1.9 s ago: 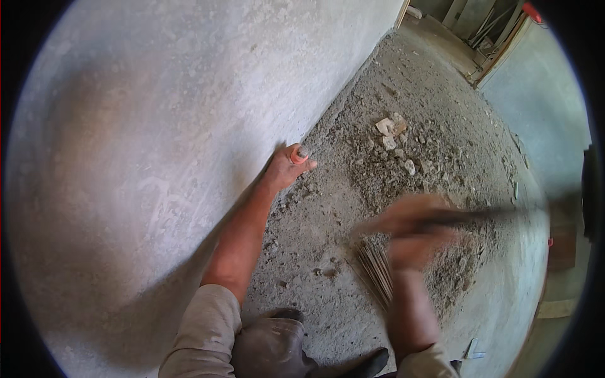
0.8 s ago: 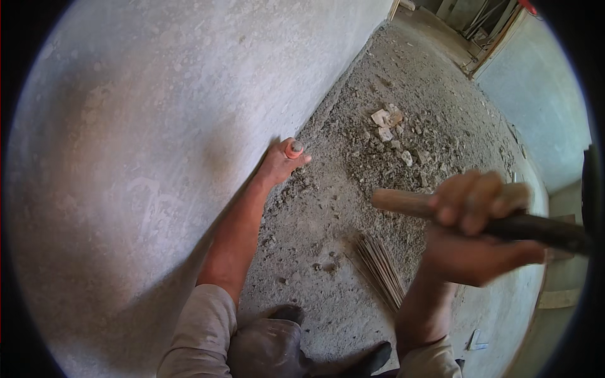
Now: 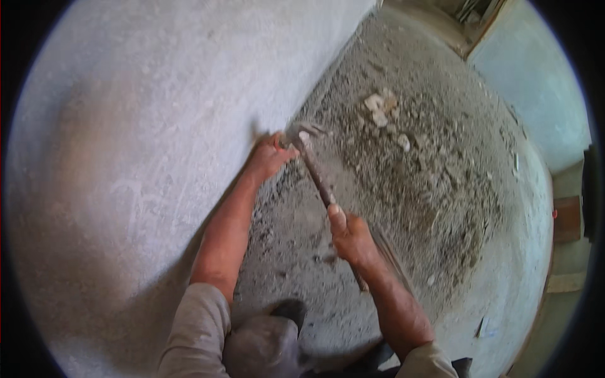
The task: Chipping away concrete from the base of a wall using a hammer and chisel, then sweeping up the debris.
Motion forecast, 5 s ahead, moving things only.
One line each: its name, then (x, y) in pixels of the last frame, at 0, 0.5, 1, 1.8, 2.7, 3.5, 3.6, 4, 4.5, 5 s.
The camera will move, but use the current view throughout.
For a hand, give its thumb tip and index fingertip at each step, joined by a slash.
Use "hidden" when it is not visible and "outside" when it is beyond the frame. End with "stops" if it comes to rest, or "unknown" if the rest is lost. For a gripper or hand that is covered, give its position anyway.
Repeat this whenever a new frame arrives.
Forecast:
claw hammer with wooden handle: (320, 184) (342, 255) (337, 254) (339, 258) (335, 254) (334, 256) (334, 254) (333, 253) (330, 214) (357, 207)
chisel with orange grip: (283, 143) (315, 216) (279, 167) (251, 175) (252, 191) (245, 211) (247, 207) (243, 205) (253, 191) (257, 190)
left hand: (297, 150)/(289, 146) (323, 221)/(316, 215) (300, 168)/(289, 167) (273, 167)/(267, 172) (274, 185)/(266, 185) (271, 202)/(257, 207) (273, 208)/(258, 210) (265, 200)/(253, 206) (271, 193)/(258, 198) (276, 192)/(263, 197)
right hand: (329, 211)/(332, 223) (345, 266)/(345, 285) (337, 267)/(339, 279) (337, 267)/(340, 277) (334, 265)/(340, 273) (334, 267)/(340, 274) (333, 266)/(339, 273) (333, 264)/(338, 274) (325, 257)/(316, 263) (340, 263)/(334, 264)

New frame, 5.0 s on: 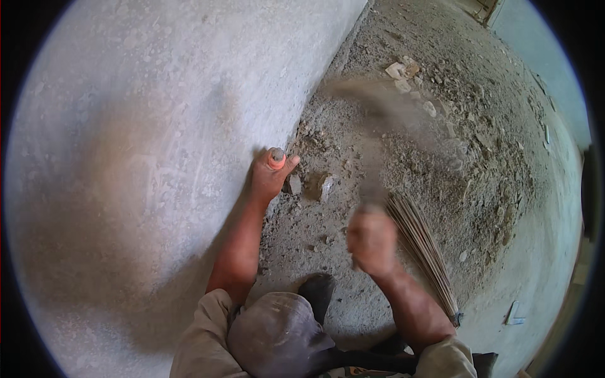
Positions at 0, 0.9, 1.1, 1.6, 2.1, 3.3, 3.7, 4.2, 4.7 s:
claw hammer with wooden handle: (372, 165) (448, 120) (319, 194) (364, 232) (340, 251) (234, 252) (245, 276) (255, 261) (271, 264)
chisel with orange grip: (276, 160) (277, 161) (277, 166) (270, 174) (261, 181) (216, 263) (229, 296) (238, 276) (254, 277)
stick hand broom: (425, 254) (425, 254) (425, 254) (425, 254) (425, 254) (428, 242) (371, 320) (445, 212) (442, 189)
left hand: (296, 160)/(283, 166) (295, 162)/(279, 167) (296, 159)/(289, 160) (281, 155)/(278, 166) (286, 174)/(278, 183) (230, 248)/(223, 228) (252, 284)/(246, 273) (265, 268)/(259, 252) (281, 274)/(274, 256)
right hand: (355, 225)/(353, 228) (425, 201)/(377, 220) (334, 216)/(341, 228) (363, 239)/(365, 262) (340, 269)/(351, 277) (448, 303)/(457, 288) (358, 312)/(362, 296) (424, 246)/(426, 243) (430, 204)/(429, 200)

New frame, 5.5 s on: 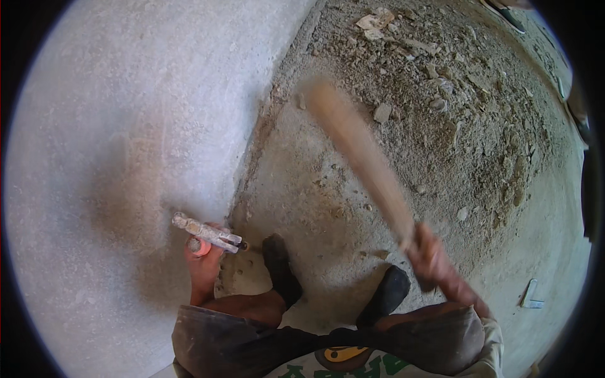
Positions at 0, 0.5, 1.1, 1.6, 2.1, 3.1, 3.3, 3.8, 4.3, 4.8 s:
claw hammer with wooden handle: (213, 234) (220, 227) (219, 230) (197, 227) (236, 162) (162, 256) (183, 234) (197, 221) (205, 214) (302, 190)
chisel with orange grip: (199, 247) (206, 239) (206, 241) (167, 245) (210, 185) (148, 270) (166, 246) (185, 232) (193, 223) (267, 193)
stick hand broom: (372, 175) (449, 113) (451, 97) (369, 254) (376, 211) (341, 201) (317, 263) (363, 166) (435, 141) (389, 179)
left hand: (226, 240)/(221, 226) (230, 233)/(225, 219) (229, 237)/(224, 225) (191, 226)/(186, 207) (241, 169)/(231, 154) (166, 258)/(155, 243) (185, 239)/(174, 224) (210, 225)/(204, 211) (212, 218)/(210, 207) (284, 188)/(289, 181)
right hand: (407, 248)/(418, 235) (465, 172)/(472, 173) (454, 136)/(455, 140) (417, 279)/(424, 267) (411, 228)/(421, 218) (386, 253)/(394, 246) (359, 266)/(369, 254) (397, 223)/(407, 220) (429, 194)/(435, 200) (301, 241)/(310, 214)

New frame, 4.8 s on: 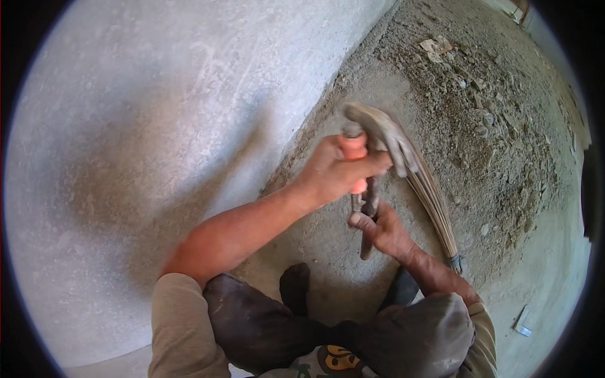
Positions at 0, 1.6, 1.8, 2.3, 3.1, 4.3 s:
claw hammer with wooden handle: (374, 170) (332, 186) (342, 172) (347, 160) (323, 194) (315, 209)
chisel with orange grip: (354, 161) (250, 167) (247, 169) (244, 176) (241, 190) (255, 192)
left hand: (379, 158)/(379, 154) (273, 166)/(266, 164) (271, 168)/(264, 165) (269, 175)/(262, 171) (265, 191)/(257, 187) (272, 195)/(266, 196)
right hand: (352, 225)/(359, 201) (332, 177)/(331, 198) (342, 167)/(337, 191) (350, 154)/(344, 179) (317, 198)/(327, 209) (315, 210)/(325, 227)

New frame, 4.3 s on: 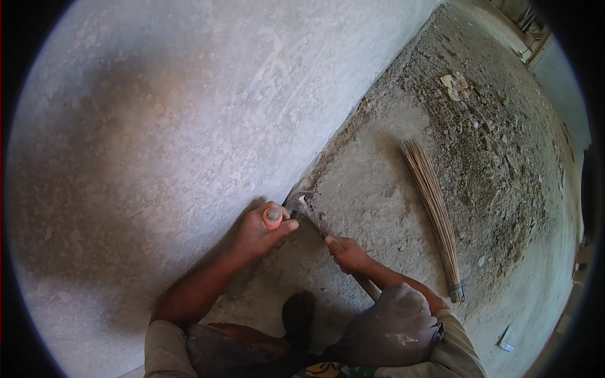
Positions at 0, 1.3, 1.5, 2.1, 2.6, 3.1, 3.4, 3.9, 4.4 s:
claw hammer with wooden handle: (326, 236) (266, 246) (261, 236) (285, 224) (311, 220) (351, 192) (356, 194) (354, 196) (448, 276)
chisel with orange grip: (274, 218) (251, 250) (244, 242) (271, 220) (302, 218) (347, 189) (352, 193) (362, 185) (444, 280)
stick hand broom: (437, 215) (340, 288) (382, 232) (386, 228) (481, 161) (454, 228) (508, 182) (513, 286) (463, 377)
left hand: (295, 225)/(286, 223) (279, 263)/(280, 239) (274, 252)/(272, 227) (299, 230)/(295, 210) (321, 232)/(322, 218) (359, 202)/(358, 194) (364, 205)/(357, 199) (371, 204)/(366, 194) (443, 286)/(445, 276)
right hand: (328, 238)/(335, 255) (381, 308)/(381, 294) (417, 264)/(416, 257) (416, 248)/(415, 236) (477, 203)/(478, 201) (468, 265)/(476, 264) (516, 225)/(523, 224) (476, 323)/(468, 328) (435, 375)/outside

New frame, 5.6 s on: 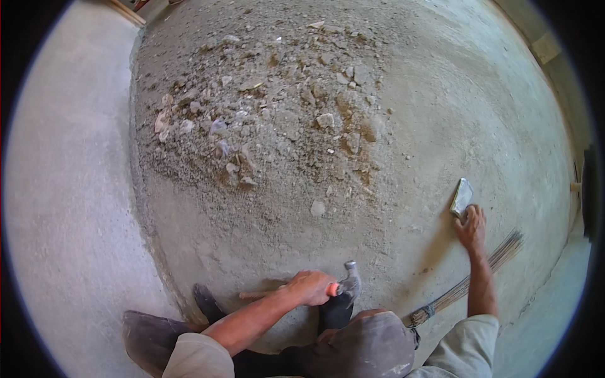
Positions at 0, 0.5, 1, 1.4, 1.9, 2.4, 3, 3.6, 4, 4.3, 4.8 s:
claw hammer with wooden handle: (312, 291) (311, 286) (317, 284) (318, 279) stops
chisel with orange grip: (326, 288) (313, 270) (330, 273) (352, 261) (343, 268) (337, 266) (335, 274) stops
L-shaped metal scraper: (462, 200) (288, 250) (288, 234) (239, 303) (311, 192) (279, 240) (287, 203) (254, 255) (279, 210) (245, 284) (269, 210)
left hand: (329, 294)/(328, 289) (345, 284)/(351, 272) (343, 285)/(350, 268) (341, 283)/(346, 269) (343, 278)/(341, 271) (338, 278)/(338, 266) (327, 288)/(326, 276) (148, 256)/(148, 250) (176, 290)/(177, 283) (157, 289)/(153, 281) (152, 289)/(147, 281)
right hand: (460, 219)/(467, 213) (337, 275)/(344, 259) (333, 249)/(336, 238) (301, 276)/(294, 265) (330, 229)/(333, 224) (330, 255)/(331, 245) (336, 244)/(342, 245) (297, 257)/(302, 248) (307, 244)/(322, 236) (289, 283)/(296, 274) (305, 244)/(317, 237)

